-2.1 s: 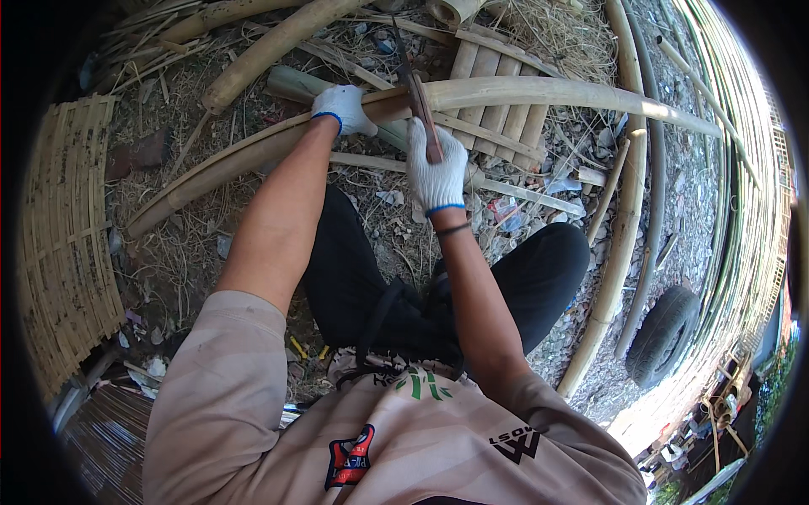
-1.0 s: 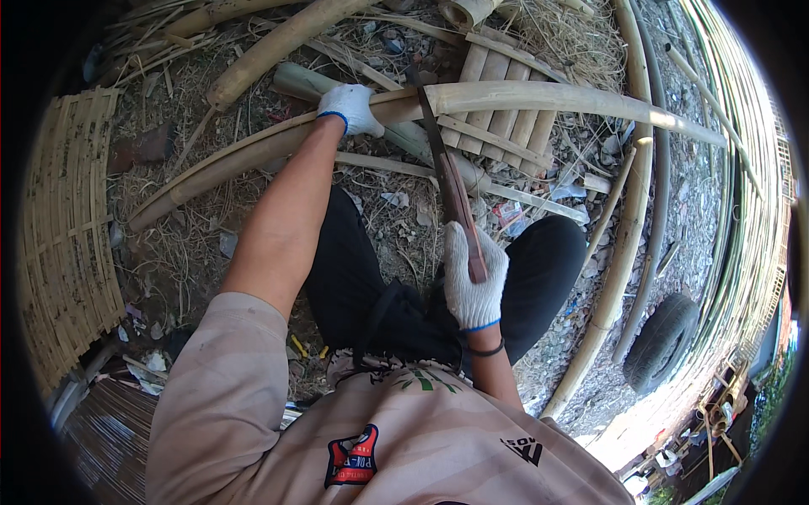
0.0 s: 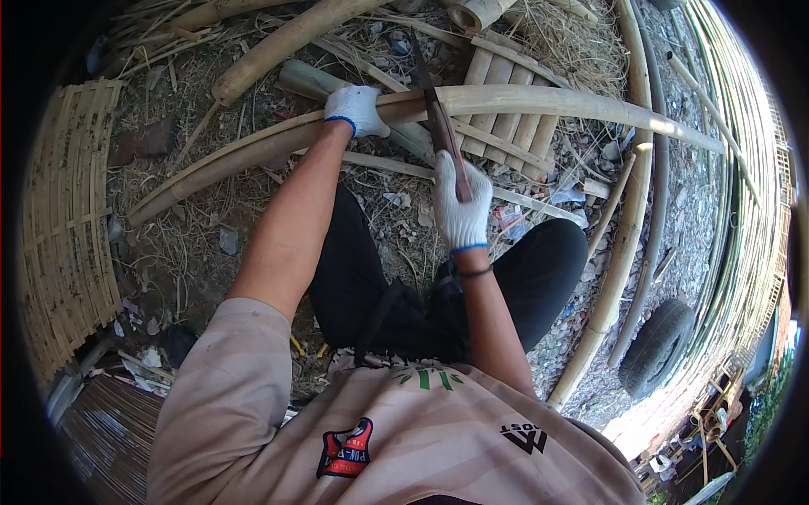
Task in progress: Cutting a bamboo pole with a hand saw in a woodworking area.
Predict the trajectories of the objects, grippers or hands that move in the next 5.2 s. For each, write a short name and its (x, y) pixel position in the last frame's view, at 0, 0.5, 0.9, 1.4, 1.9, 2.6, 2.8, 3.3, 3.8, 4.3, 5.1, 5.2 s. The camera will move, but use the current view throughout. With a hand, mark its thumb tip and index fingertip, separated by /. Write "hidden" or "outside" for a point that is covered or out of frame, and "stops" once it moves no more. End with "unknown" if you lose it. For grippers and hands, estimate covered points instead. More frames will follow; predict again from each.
hand saw with wooden handle: (434, 111) (453, 78) (450, 82) (442, 78) (435, 105) (438, 107) (432, 105) (439, 103) (431, 93) (435, 109) (428, 140) (416, 151)
long bamboo pole: (432, 102) (451, 104) (450, 103) (445, 106) (434, 106) (435, 101) (428, 111) (430, 114) (429, 113) (440, 110) (427, 130) (428, 142)
thin bamboo strip: (265, 131) (295, 111) (285, 112) (284, 113) (274, 120) (262, 118) (257, 126) (243, 106) (230, 130) (230, 117) (241, 270) (241, 270)
left hand: (384, 130)/(375, 100) (395, 129)/(389, 100) (389, 129)/(384, 100) (392, 127)/(385, 101) (387, 131)/(381, 107) (381, 128)/(376, 103) (385, 139)/(379, 115) (391, 140)/(384, 112) (388, 142)/(378, 112) (392, 114)/(376, 78) (366, 171)/(355, 135) (364, 192)/(352, 156)
right hand: (444, 169)/(444, 177) (446, 129)/(449, 145) (444, 144)/(445, 159) (442, 112)/(443, 133) (442, 151)/(443, 165) (442, 171)/(444, 182) (432, 144)/(435, 157) (442, 149)/(443, 159) (430, 121)/(436, 146) (436, 174)/(442, 180) (431, 195)/(437, 204) (423, 204)/(429, 211)

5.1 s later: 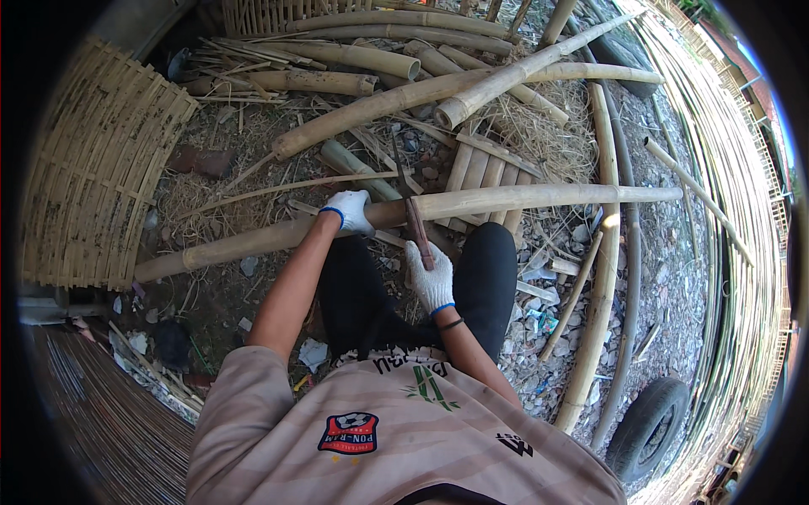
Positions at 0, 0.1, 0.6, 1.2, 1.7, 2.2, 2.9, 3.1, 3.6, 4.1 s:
hand saw with wooden handle: (410, 205) (401, 213) (417, 202) (400, 206) (437, 202) (422, 232) (456, 253) (448, 250) (431, 240) (437, 233)
left hand: (367, 233)/(363, 205) (362, 250)/(358, 223) (380, 244)/(374, 224) (371, 244)/(374, 227) (370, 238)/(368, 218) (374, 237)/(370, 216) (379, 233)/(377, 210) (380, 234)/(376, 211) (384, 233)/(382, 210) (391, 232)/(390, 211)
right hand: (407, 245)/(413, 257) (401, 252)/(407, 263) (417, 224)/(423, 234) (399, 286)/(409, 276) (440, 259)/(448, 262) (434, 276)/(437, 287) (459, 299)/(463, 305) (451, 299)/(457, 304) (439, 282)/(447, 293) (444, 263)/(447, 275)

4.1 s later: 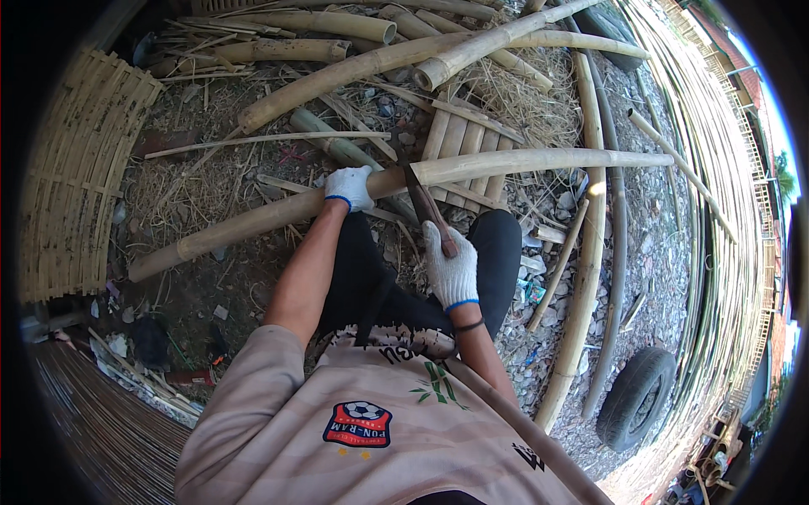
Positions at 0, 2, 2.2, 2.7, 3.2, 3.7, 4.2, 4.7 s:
hand saw with wooden handle: (421, 199) (409, 190) (411, 184) (406, 186) (417, 188) (404, 187) (436, 55) (427, 190)
long bamboo pole: (407, 177) (399, 193) (399, 190) (401, 190) (405, 184) (406, 179) (411, 184) (409, 187)
left hand: (370, 200)/(368, 178) (369, 210)/(368, 191) (368, 208)/(368, 189) (371, 218)/(366, 197) (374, 211)/(370, 189) (367, 210)/(365, 194) (371, 204)/(368, 179) (375, 210)/(374, 184)
right hand: (430, 232)/(434, 244) (406, 220)/(407, 236) (405, 216)/(410, 232) (408, 228)/(414, 238) (422, 223)/(425, 233) (397, 252)/(399, 249) (465, 153)/(449, 149) (434, 238)/(436, 250)

